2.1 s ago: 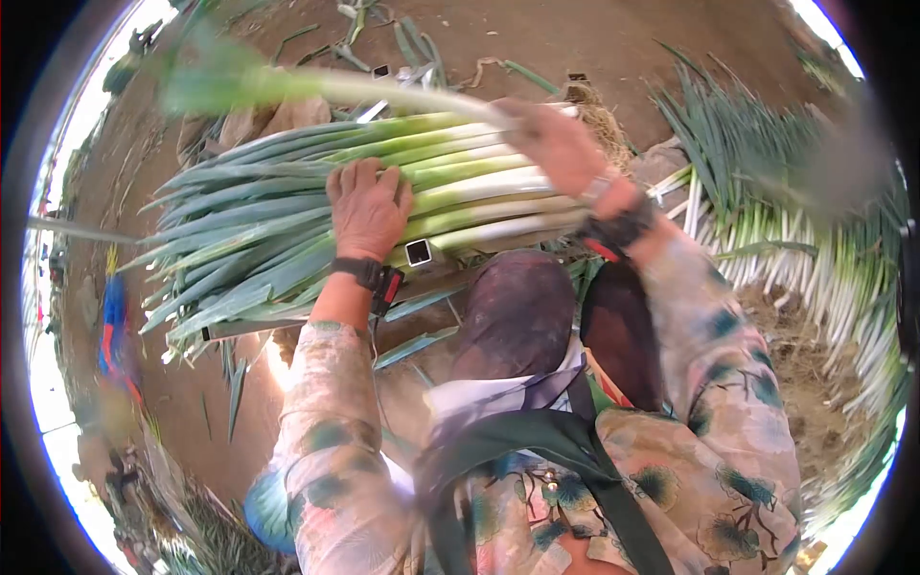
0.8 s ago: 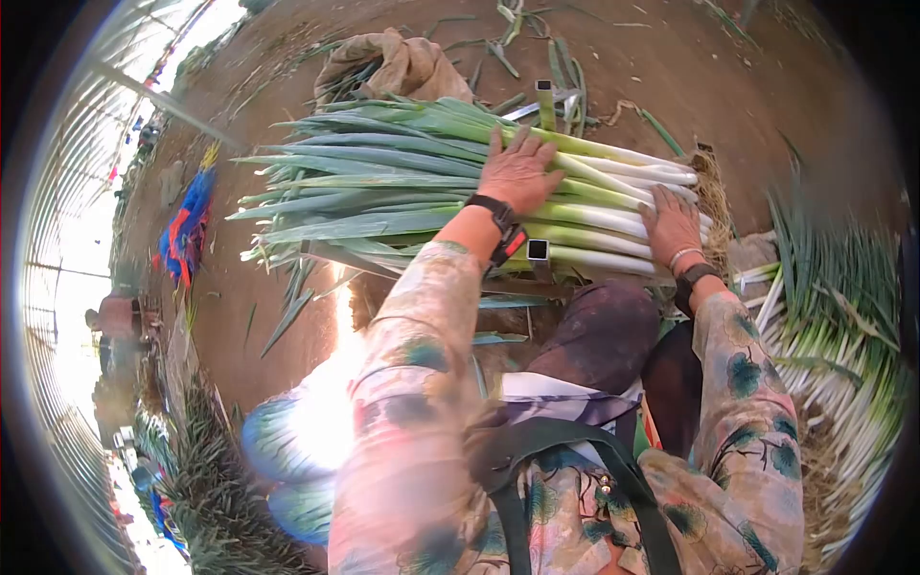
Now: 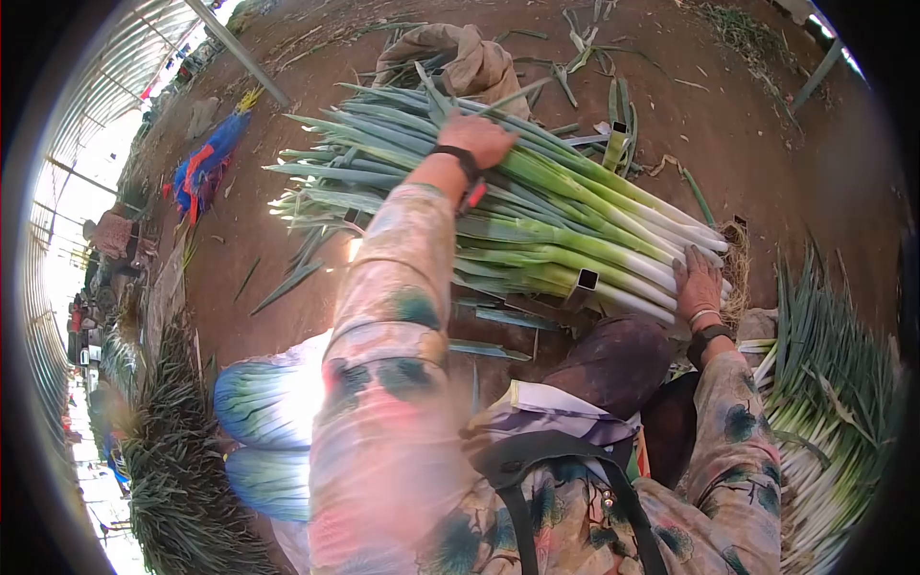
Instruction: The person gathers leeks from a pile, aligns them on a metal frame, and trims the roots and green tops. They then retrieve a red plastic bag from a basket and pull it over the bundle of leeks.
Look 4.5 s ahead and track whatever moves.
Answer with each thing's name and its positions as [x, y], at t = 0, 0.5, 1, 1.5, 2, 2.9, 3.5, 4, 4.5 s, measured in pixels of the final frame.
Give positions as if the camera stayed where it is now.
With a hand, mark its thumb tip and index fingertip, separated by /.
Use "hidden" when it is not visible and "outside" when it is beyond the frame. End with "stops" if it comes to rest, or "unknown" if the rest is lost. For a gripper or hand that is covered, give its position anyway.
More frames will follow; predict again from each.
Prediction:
leek with white stalk and green leaves: [539, 170] [553, 188] [553, 188] [553, 188] hidden hidden hidden hidden hidden
leek with long green leaves: hidden hidden hidden hidden [768, 431] [754, 426] [757, 241] [578, 175] [593, 193]
left hand: [501, 140]/[507, 139] [442, 144]/[416, 138] [591, 224]/[596, 203] [581, 213]/[589, 195] [582, 211]/[586, 191] [584, 213]/[592, 194] [599, 212]/[600, 204] [598, 213]/[597, 202] [601, 212]/[614, 184]
right hand: [676, 264]/[690, 248] [677, 264]/[687, 247] [681, 266]/[693, 256] [773, 304]/[770, 299] [733, 448]/[732, 455] [738, 437]/[738, 439] [764, 349]/[775, 326] [619, 199]/[615, 187] [639, 220]/[638, 213]

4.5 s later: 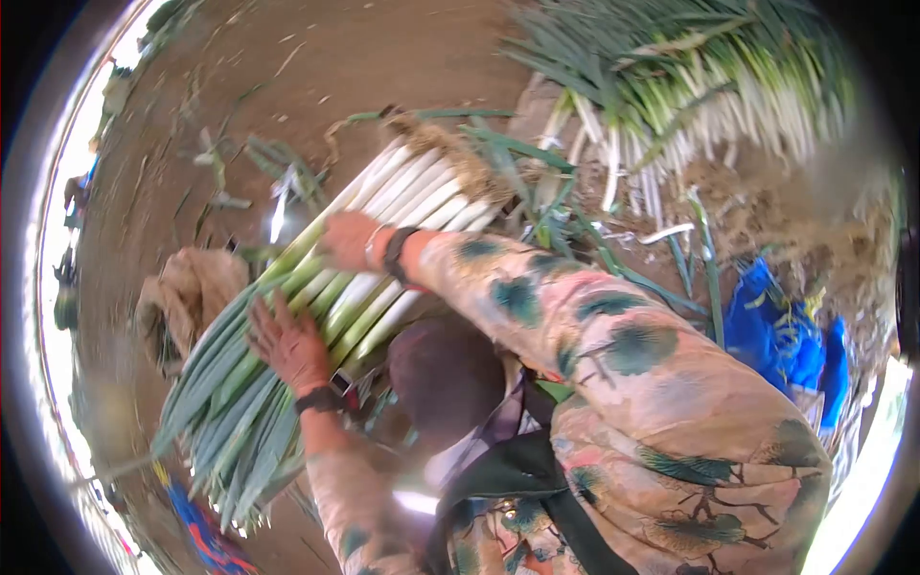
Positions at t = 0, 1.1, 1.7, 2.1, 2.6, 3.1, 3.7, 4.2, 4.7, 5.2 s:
slender leek: [592, 115] [610, 118] [621, 159] [486, 111] [261, 286] [281, 272] [296, 263] [296, 263] hidden hidden
thick leek with broad leaves: hidden hidden hidden hidden hidden hidden [584, 92] [584, 92] [580, 94] [581, 129]
thin leek with long white stalk: hidden hidden hidden hidden hidden hidden hidden hidden [584, 100] [570, 118]
right hand: [325, 262]/[321, 254] [596, 179]/[599, 189] [616, 216]/[622, 210] [558, 171]/[551, 153] [277, 276]/[264, 272] [321, 246]/[309, 238] [363, 231]/[359, 203] [587, 144]/[586, 151] [611, 149]/[614, 149] [600, 241]/[606, 241]

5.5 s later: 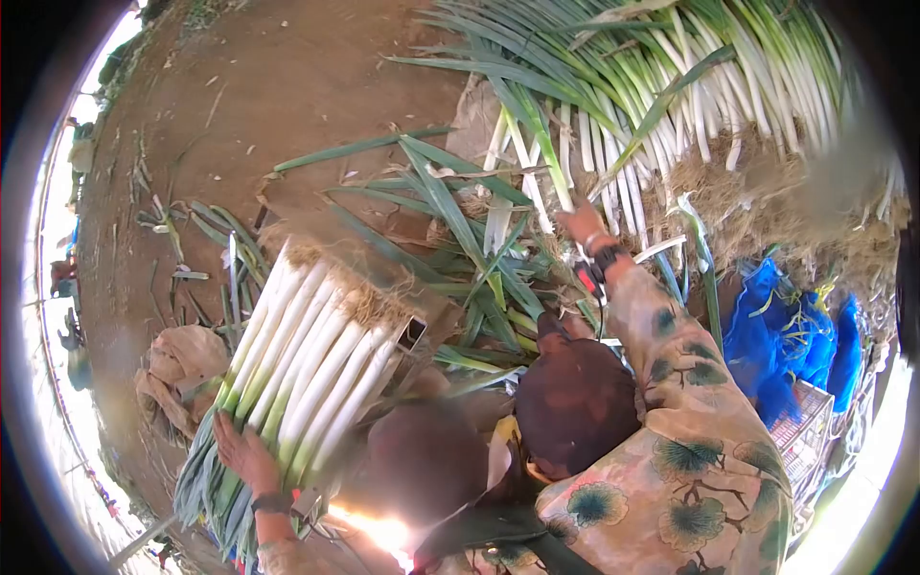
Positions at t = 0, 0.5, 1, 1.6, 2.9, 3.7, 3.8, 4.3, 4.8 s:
thick leek with broad leaves: [543, 141] [562, 186] [175, 334] [223, 381] [229, 384] [221, 388] [219, 396] [230, 372] [232, 373]
left hand: [246, 429]/[220, 413] [234, 426]/[222, 411] [232, 424]/[226, 424] [230, 425]/[221, 423] [215, 415]/[209, 400] [191, 450]/[193, 441] [190, 458]/[192, 451] [187, 484]/[182, 484] [223, 421]/[217, 409]
right hand: [555, 212]/[567, 203] [617, 296]/[605, 284] [253, 427]/[225, 384] [233, 382]/[226, 368] [283, 332]/[261, 290] [285, 331]/[259, 291] [288, 327]/[260, 289] [280, 337]/[258, 295] [283, 336]/[262, 291]

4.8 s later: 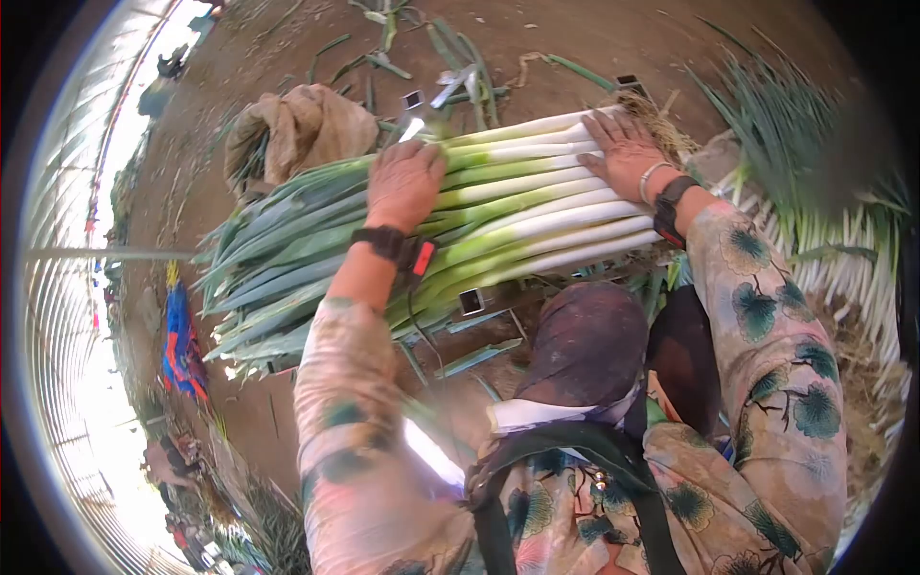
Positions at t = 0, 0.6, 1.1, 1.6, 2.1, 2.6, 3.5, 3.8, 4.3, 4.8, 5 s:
long leek with blue-green leaves: hidden hidden [804, 235] [797, 234] [764, 245] [777, 244] [409, 139] [438, 129] [413, 139] [417, 146] [410, 144]
left hand: [439, 165]/[435, 152] [422, 162]/[418, 137] [424, 156]/[416, 138] [415, 159]/[405, 140] [415, 158]/[406, 138] [421, 159]/[407, 135] [441, 165]/[431, 143] [442, 166]/[430, 146] [421, 159]/[408, 134] [429, 163]/[410, 137] [419, 153]/[406, 133]
right hand: [586, 158]/[591, 117] [748, 151]/[741, 142] [792, 272]/[797, 270] [785, 267]/[787, 275] [742, 274]/[745, 276] [769, 286]/[770, 281] [449, 131]/[444, 117] [512, 123]/[510, 105] [519, 130]/[519, 102] [521, 141]/[524, 117] [520, 139]/[523, 114]

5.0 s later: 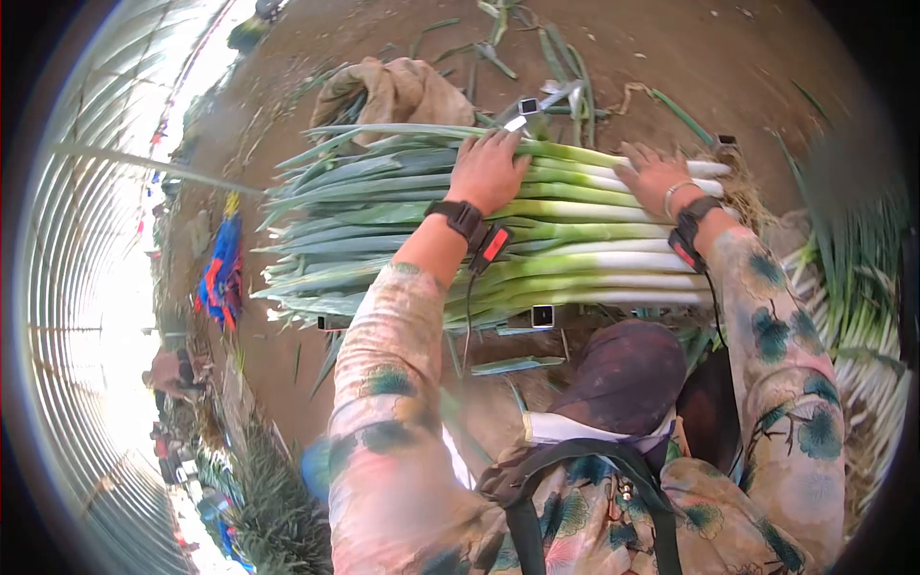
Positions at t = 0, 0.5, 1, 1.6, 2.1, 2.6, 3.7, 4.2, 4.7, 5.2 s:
long leek with blue-green leaves: [510, 144] [493, 142] [475, 147] [511, 131] stops
left hand: [526, 157]/[516, 134] [487, 116]/[469, 125] [390, 162]/[385, 156] [501, 139]/[501, 130] [555, 174]/[565, 156] [555, 171]/[564, 147] [834, 458]/[839, 453] [819, 373]/[815, 372] [817, 372]/[812, 367] [814, 363]/[811, 356]
right hand: [621, 170]/[627, 146] [621, 167]/[629, 144] [621, 169]/[630, 147] [625, 171]/[630, 149] [642, 186]/[652, 169] [773, 227]/[772, 201] unknown

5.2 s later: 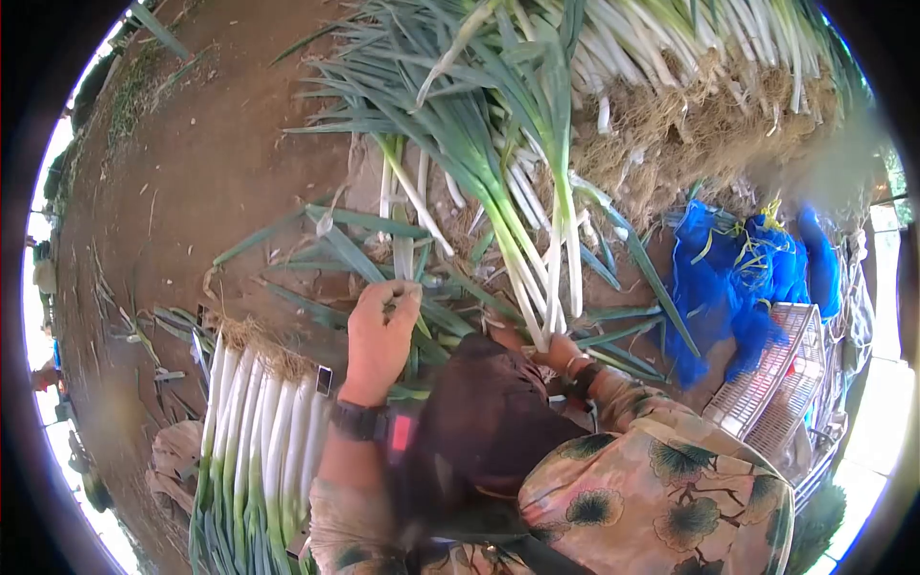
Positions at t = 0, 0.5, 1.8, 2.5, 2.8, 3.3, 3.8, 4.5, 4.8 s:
small bunch of leeks: [520, 194] [439, 242] stops
large leek with floppy leaves: [561, 180] [516, 189] [297, 317] [262, 550] [267, 536] [263, 536] [258, 536] [257, 501] [257, 501]
left hand: [409, 296]/[408, 289] [397, 305]/[396, 296] [243, 355]/[230, 335] [268, 561]/[265, 562] [265, 528]/[257, 527] [276, 549]/[260, 553] outside [257, 520]/[252, 517] [251, 515]/[248, 514]
right hand: [534, 352]/[548, 343] [540, 264]/[558, 252] [536, 390]/[530, 370] [265, 422]/[253, 420] [272, 432]/[254, 412] [278, 431]/[249, 397] [278, 432]/[249, 397] [280, 438]/[260, 402] [289, 337]/[286, 297]

